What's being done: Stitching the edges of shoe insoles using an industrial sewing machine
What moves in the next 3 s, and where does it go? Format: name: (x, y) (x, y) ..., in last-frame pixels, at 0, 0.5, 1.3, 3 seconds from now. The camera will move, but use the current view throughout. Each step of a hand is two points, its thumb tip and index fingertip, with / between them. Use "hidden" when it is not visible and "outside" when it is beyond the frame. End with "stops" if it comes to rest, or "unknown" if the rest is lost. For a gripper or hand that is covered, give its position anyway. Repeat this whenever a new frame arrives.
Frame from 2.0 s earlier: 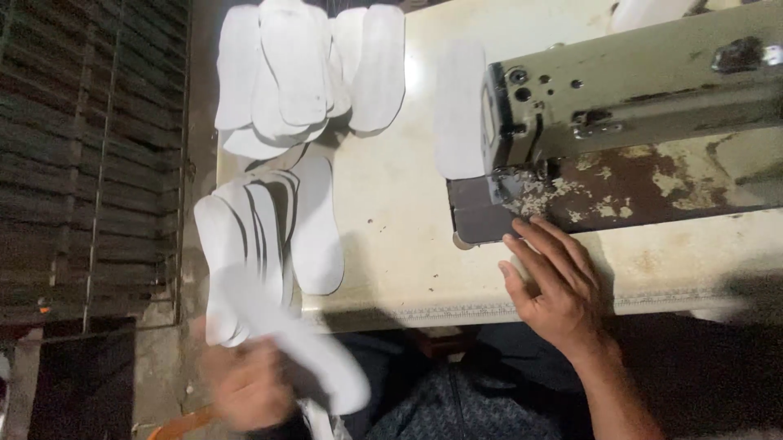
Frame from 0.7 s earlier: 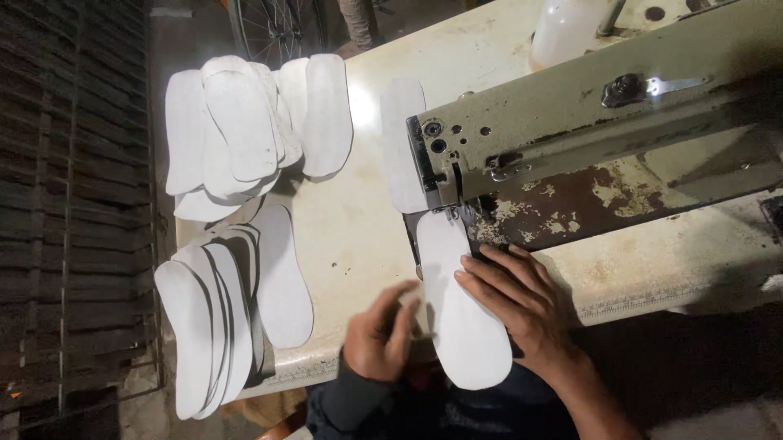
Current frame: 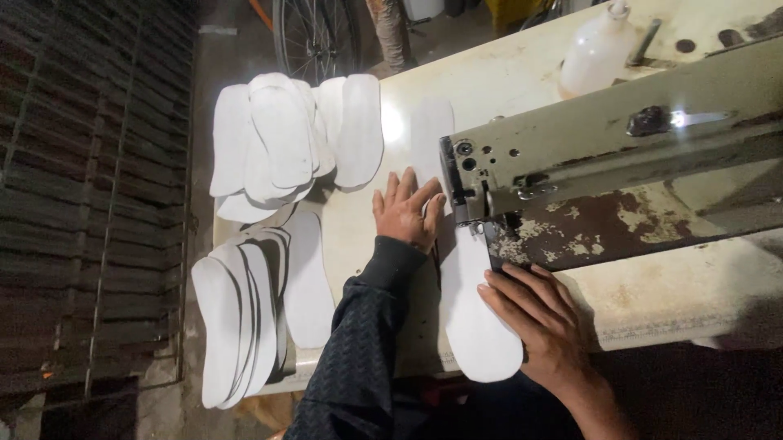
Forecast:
white shoe insole: (429, 156) (401, 172) (394, 268) hidden
white shoe insole: (477, 299) (473, 289) (464, 273) (464, 247)
left hand: (440, 199)/(438, 185) (413, 206)/(388, 202) (433, 350)/(392, 288) outside
right hand: (513, 314)/(479, 288) (515, 310)/(481, 288) (527, 318)/(481, 287) (529, 298)/(495, 283)

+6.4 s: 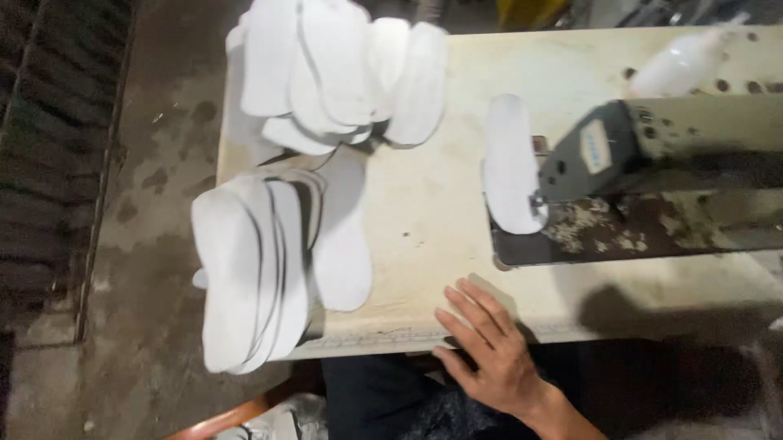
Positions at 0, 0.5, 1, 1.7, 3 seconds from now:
white shoe insole: (513, 165) (513, 165) (513, 165) (513, 165) (460, 154)
white shoe insole: hidden hidden (296, 359) (529, 310) (513, 289)
right hand: (434, 347)/(439, 313) (532, 292)/(536, 267) (519, 295)/(533, 263) (545, 316)/(532, 272) (553, 288)/(523, 263)

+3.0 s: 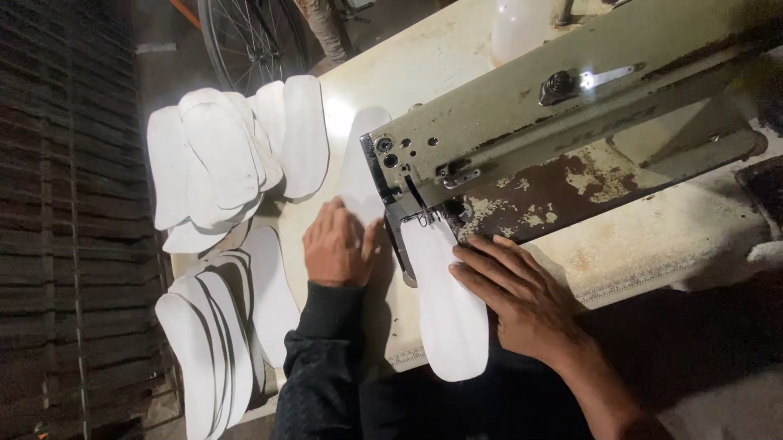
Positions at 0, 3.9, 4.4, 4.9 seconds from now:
white shoe insole: (360, 174) (211, 169) stops
white shoe insole: (447, 297) (433, 254) (432, 252) (430, 246)
right hand: (493, 287)/(452, 268) (483, 285)/(442, 272) (479, 288)/(443, 272) (476, 290)/(446, 268)

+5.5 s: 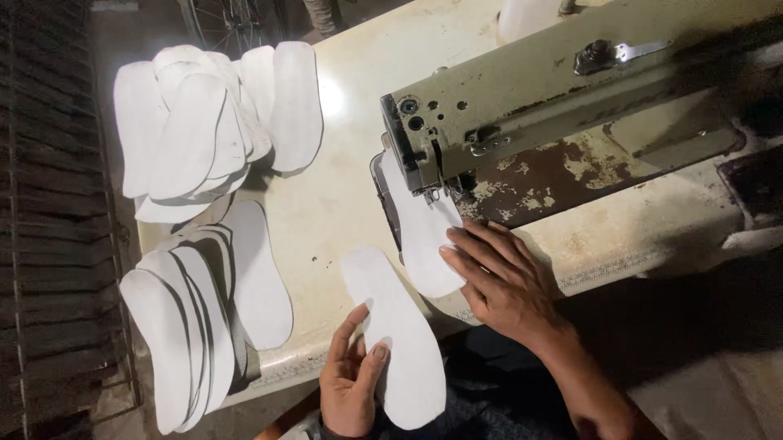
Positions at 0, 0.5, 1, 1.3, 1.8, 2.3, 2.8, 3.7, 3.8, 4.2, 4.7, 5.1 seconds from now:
white shoe insole: (425, 222) (425, 217) (425, 212) (426, 209) (425, 205) (422, 202) (420, 193) (409, 168) stops
white shoe insole: (398, 336) (408, 340) (417, 340) (429, 342) (433, 341) (443, 331) (446, 311) (450, 315) (452, 314) (447, 313) (445, 310) (444, 303)
left hand: (382, 347)/(364, 310) (394, 348)/(381, 309) (402, 348)/(391, 309) (412, 348)/(402, 307) (415, 346)/(405, 308) (426, 334)/(418, 296) (395, 335)/(399, 310) (432, 327)/(431, 292) (436, 329)/(432, 288) (431, 338)/(428, 291) (429, 335)/(428, 291) (429, 329)/(427, 285)
right hand: (469, 270)/(442, 248) (468, 270)/(444, 249) (464, 265)/(445, 245) (466, 265)/(446, 246) (464, 267)/(445, 247) (457, 283)/(440, 258) (462, 281)/(440, 266) (466, 291)/(447, 261) (469, 278)/(449, 259) (463, 312)/(452, 268) (459, 322)/(454, 270) (462, 311)/(453, 265)

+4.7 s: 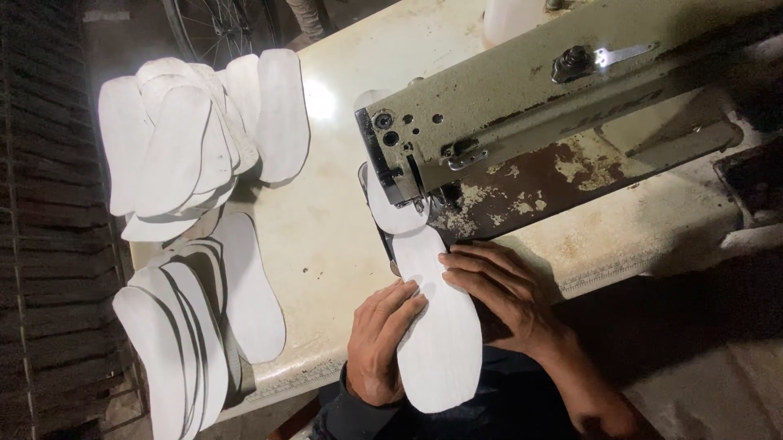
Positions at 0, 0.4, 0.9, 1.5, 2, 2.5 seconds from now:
white shoe insole: (379, 170) (379, 170) (379, 170) (363, 139) (345, 142) (319, 170)
white shoe insole: (437, 319) (436, 313) (437, 295) (438, 283) (431, 270) (422, 256)
left hand: (420, 346)/(420, 300) (420, 340)/(418, 294) (423, 314)/(419, 278) (374, 214)/(370, 184) (365, 193)/(346, 195) (288, 230)/(286, 209)
right hand: (451, 332)/(445, 277) (454, 320)/(444, 272) (458, 310)/(444, 271) (459, 279)/(437, 265) (450, 284)/(438, 264) (465, 281)/(432, 273)

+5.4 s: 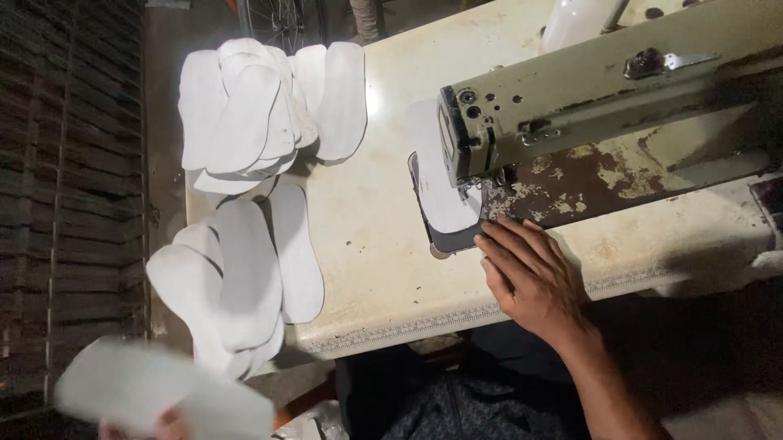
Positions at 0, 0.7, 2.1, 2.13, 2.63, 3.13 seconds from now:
white shoe insole: (437, 171) (437, 171) (437, 171) (437, 171) (398, 140) (383, 220)
white shoe insole: (165, 391) (454, 324) (476, 274) (475, 273) (469, 258) (463, 241)
left hand: (191, 388)/(139, 383) (419, 307)/(414, 276) (427, 252)/(428, 224) (424, 245)/(424, 216) (402, 198)/(393, 187) (339, 301)/(341, 272)
right hand: (484, 260)/(476, 239) (476, 278)/(476, 244) (491, 295)/(477, 254) (491, 294)/(477, 254) (516, 274)/(477, 250) (522, 270)/(479, 251)

